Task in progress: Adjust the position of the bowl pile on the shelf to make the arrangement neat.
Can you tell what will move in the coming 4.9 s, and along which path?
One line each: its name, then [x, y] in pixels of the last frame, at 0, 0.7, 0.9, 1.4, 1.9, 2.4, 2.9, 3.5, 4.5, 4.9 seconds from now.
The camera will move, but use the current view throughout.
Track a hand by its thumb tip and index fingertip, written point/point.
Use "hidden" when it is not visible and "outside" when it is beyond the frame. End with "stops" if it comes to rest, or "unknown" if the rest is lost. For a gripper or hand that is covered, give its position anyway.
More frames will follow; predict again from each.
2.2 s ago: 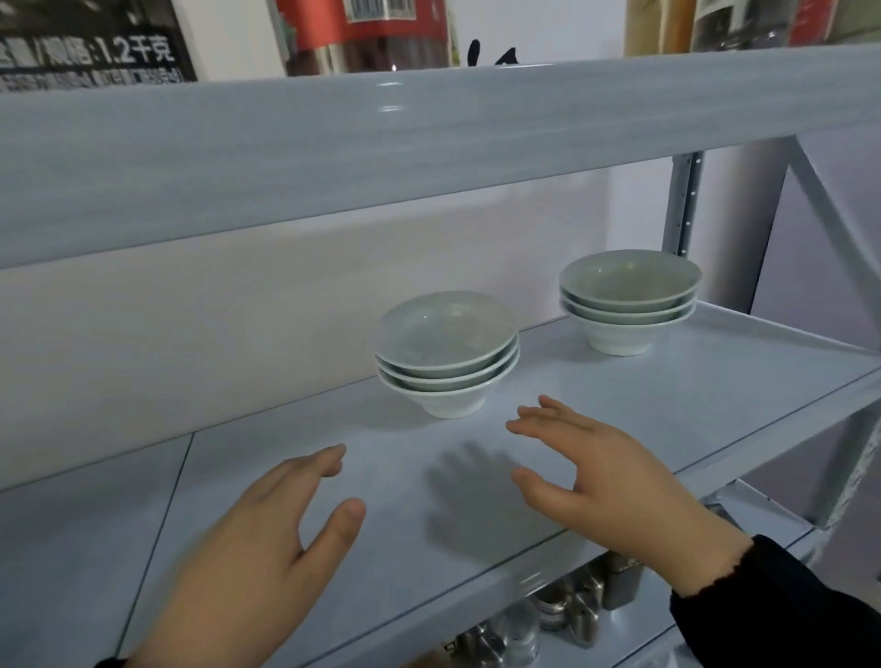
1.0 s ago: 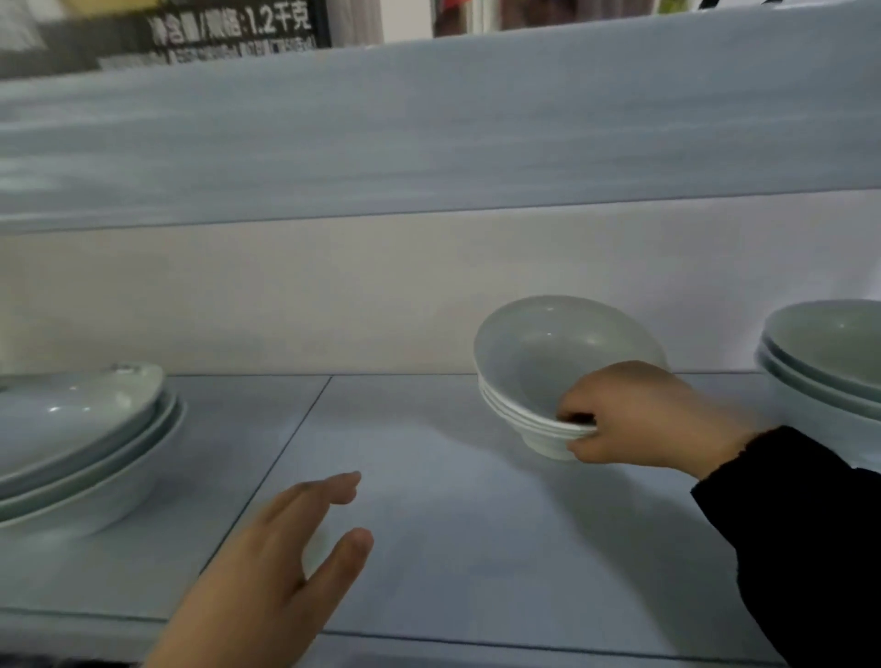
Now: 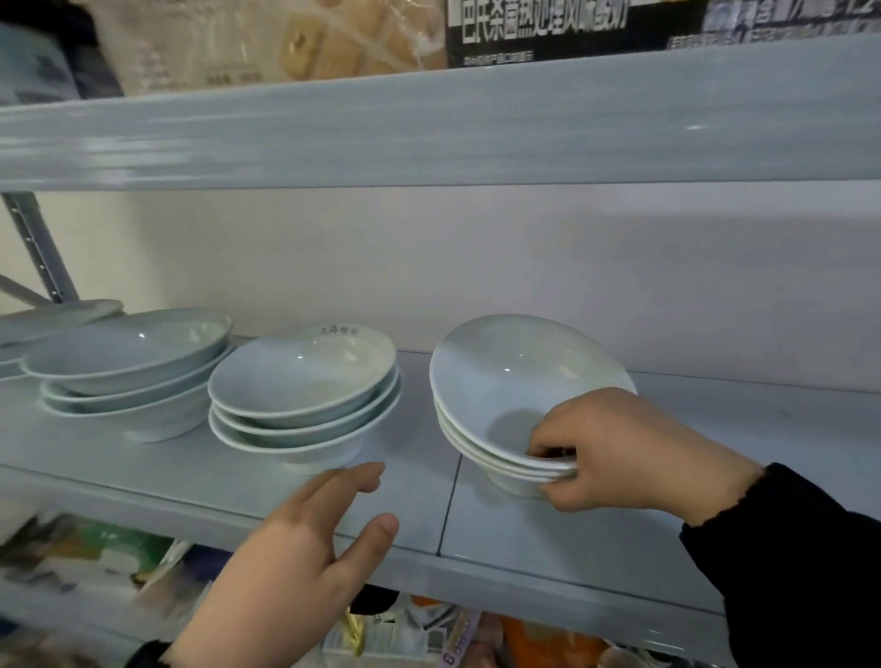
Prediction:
stack of three pale green bowls: [527, 402] [527, 415] [524, 414] [524, 407] [549, 415] stops
left hand: [394, 518]/[392, 465] [437, 399]/[416, 354] [444, 392]/[423, 351] [457, 376]/[437, 345] [608, 403]/[566, 288] outside outside outside outside/[829, 476] [871, 525]/[746, 463]
right hand: [551, 483]/[547, 464] [636, 377]/[610, 368] [612, 389]/[587, 369] [601, 403]/[590, 369] [798, 475]/[806, 388] outside outside outside outside outside

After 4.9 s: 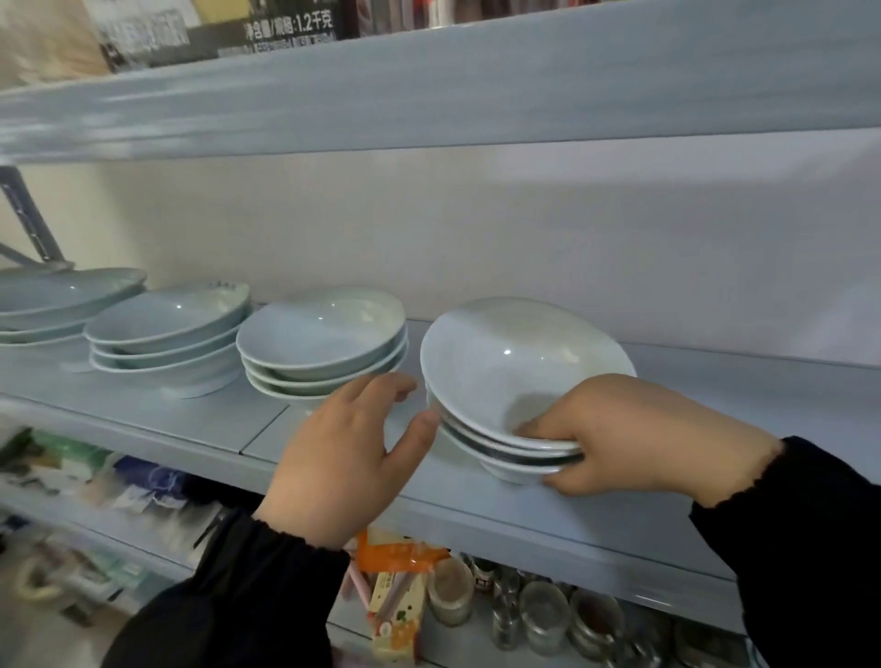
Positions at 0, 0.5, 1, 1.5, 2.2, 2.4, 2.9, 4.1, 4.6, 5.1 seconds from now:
stack of three pale green bowls: [524, 386] [524, 389] [528, 379] [529, 372] [540, 377] stops
left hand: [433, 415]/[416, 380] [435, 370]/[422, 333] [439, 352]/[456, 342] [438, 338]/[439, 325] [447, 332]/[455, 308] [450, 329]/[457, 305] [322, 261]/[337, 224] [235, 331]/[256, 305] [268, 349]/[275, 309] [277, 351]/[287, 313]
right hand: [544, 471]/[538, 454] [615, 358]/[593, 343] [606, 359]/[600, 341] [608, 351]/[603, 330] [646, 337]/[633, 318] [640, 336]/[634, 318] [613, 284]/[630, 233] [354, 355]/[401, 322] [375, 365]/[411, 322] [377, 362]/[413, 321]

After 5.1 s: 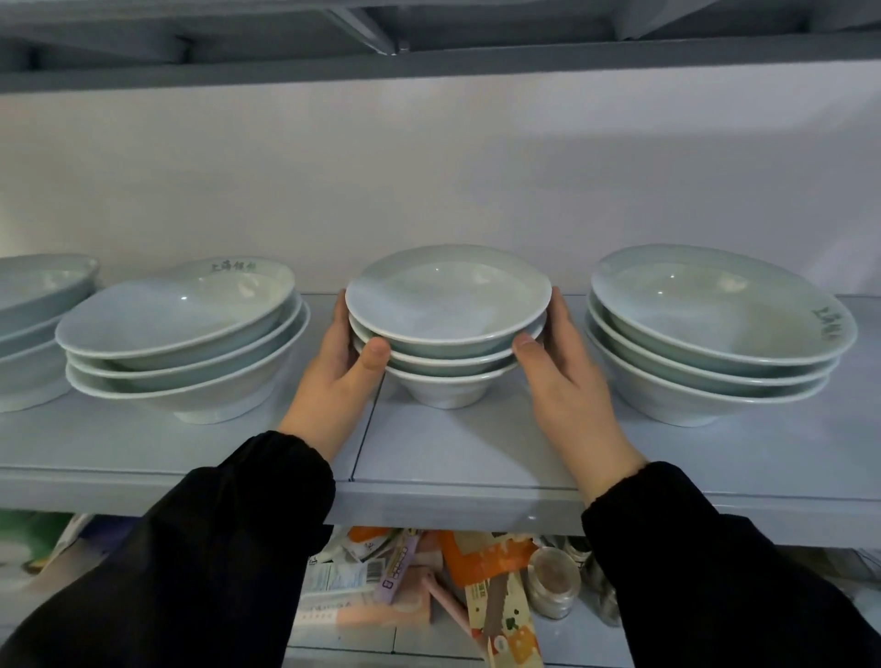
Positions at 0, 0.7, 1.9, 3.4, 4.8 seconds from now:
stack of three pale green bowls with lettering: [182, 337] [182, 337] [213, 325] [251, 323] [251, 323]
left hand: [389, 334]/[373, 286] [302, 407]/[258, 299] [115, 353]/[121, 287] outside outside
right hand: [519, 333]/[546, 280] [468, 367]/[512, 272] [222, 361]/[259, 298] [151, 370]/[214, 288] outside/[40, 307]

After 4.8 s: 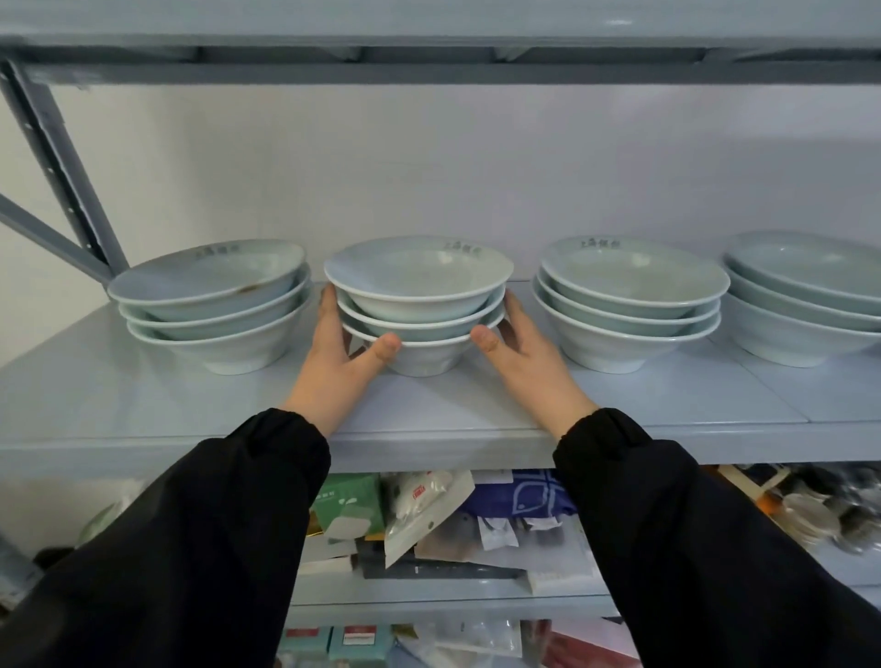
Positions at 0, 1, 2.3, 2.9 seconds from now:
stack of three pale green bowls with a brown stain: [213, 303] [213, 303] [239, 302] [234, 305]
left hand: [399, 331]/[357, 268] [321, 348]/[291, 297] [177, 334]/[149, 278] [162, 338]/[145, 282]
right hand: [472, 328]/[485, 285] [489, 325]/[514, 273] [235, 347]/[279, 283] [235, 344]/[268, 291]

